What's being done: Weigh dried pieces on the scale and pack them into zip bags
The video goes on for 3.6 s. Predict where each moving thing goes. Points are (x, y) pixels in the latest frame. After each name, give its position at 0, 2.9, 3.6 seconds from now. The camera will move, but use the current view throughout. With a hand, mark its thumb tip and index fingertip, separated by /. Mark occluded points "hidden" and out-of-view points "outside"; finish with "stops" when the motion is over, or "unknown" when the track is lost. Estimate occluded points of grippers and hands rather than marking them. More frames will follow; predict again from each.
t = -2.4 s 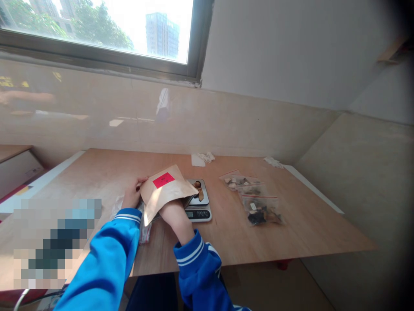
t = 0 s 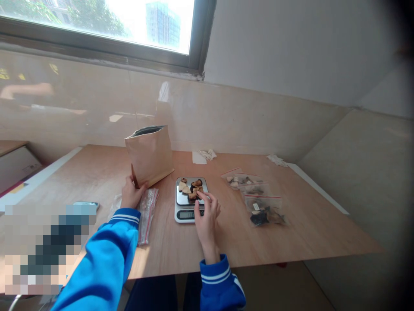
brown paper pouch with red label: (151, 157) (163, 191) (146, 156)

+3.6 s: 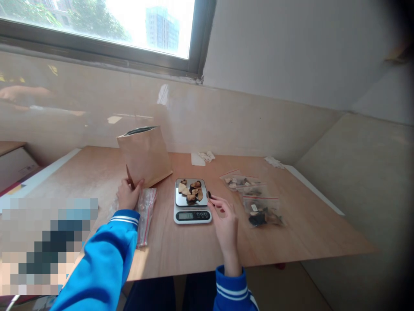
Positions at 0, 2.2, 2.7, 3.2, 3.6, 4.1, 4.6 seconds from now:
clear zip bag with red seal: (137, 216) (137, 216) (137, 216) (137, 216) (137, 216) (135, 219) (149, 219)

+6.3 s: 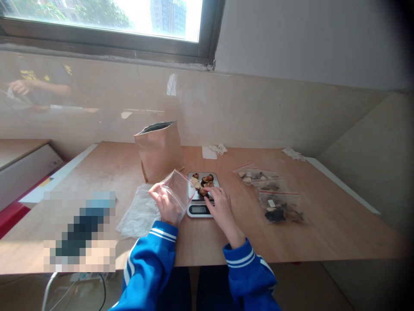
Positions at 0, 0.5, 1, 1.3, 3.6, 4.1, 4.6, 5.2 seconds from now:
bunch of brown and tan dried pieces: (202, 184) (197, 180) (205, 182) (209, 184) (203, 173) (183, 182) (174, 189) (181, 200)
right hand: (207, 197)/(202, 191) (204, 175)/(199, 171) (206, 185)/(206, 175) (209, 185)/(208, 178) (199, 175)/(197, 167) (180, 183)/(178, 163) (172, 176)/(170, 173) (185, 204)/(198, 188)

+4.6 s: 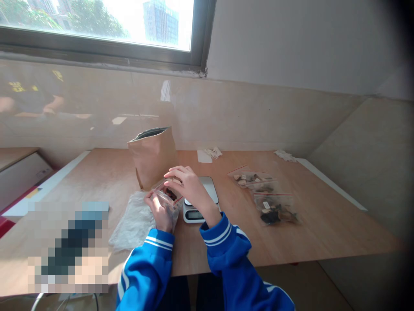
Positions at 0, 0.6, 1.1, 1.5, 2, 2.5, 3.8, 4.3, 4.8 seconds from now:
clear zip bag with red seal: (168, 197) (177, 201) (206, 217) (211, 222) (205, 222) (206, 223) (203, 224) stops
bunch of brown and tan dried pieces: (170, 195) (177, 206) (207, 223) (212, 227) (206, 225) (206, 226) (203, 227) stops
right hand: (167, 182)/(165, 180) (181, 211)/(194, 194) (229, 208)/(217, 205) (239, 210)/(225, 208) (234, 208)/(222, 204) (235, 210)/(223, 211) (225, 214)/(224, 214) (225, 215)/(218, 212) (222, 214)/(218, 212)

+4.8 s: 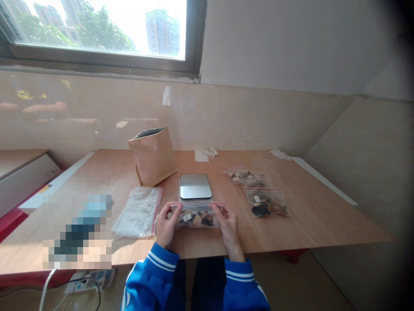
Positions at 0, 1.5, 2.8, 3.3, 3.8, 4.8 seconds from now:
left hand: (181, 206)/(181, 205) (187, 211)/(187, 209) (189, 213)/(189, 211) stops
right hand: (213, 206)/(211, 204) (210, 208)/(208, 208) (204, 211)/(202, 211) (200, 211)/(199, 212) (199, 212)/(196, 209) (193, 212)/(193, 214)

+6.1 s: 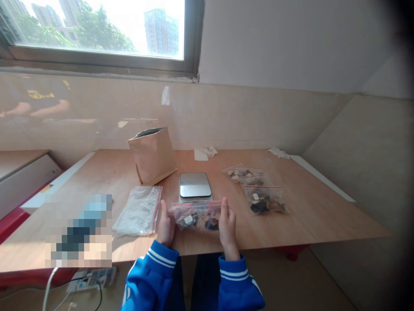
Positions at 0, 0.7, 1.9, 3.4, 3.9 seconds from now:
brown paper pouch with red label: (153, 156) (153, 156) (154, 158) (172, 189) (172, 190)
clear zip bag with red seal: (196, 217) (229, 179) (224, 178) stops
bunch of brown and tan dried pieces: (196, 222) (228, 182) (223, 180) stops
left hand: (165, 199)/(188, 206) (173, 205)/(185, 212) (150, 180)/(150, 178) (154, 186)/(156, 177) (155, 186)/(155, 177)
right hand: (226, 199)/(210, 207) (239, 160)/(242, 164) (230, 195)/(232, 183) unknown

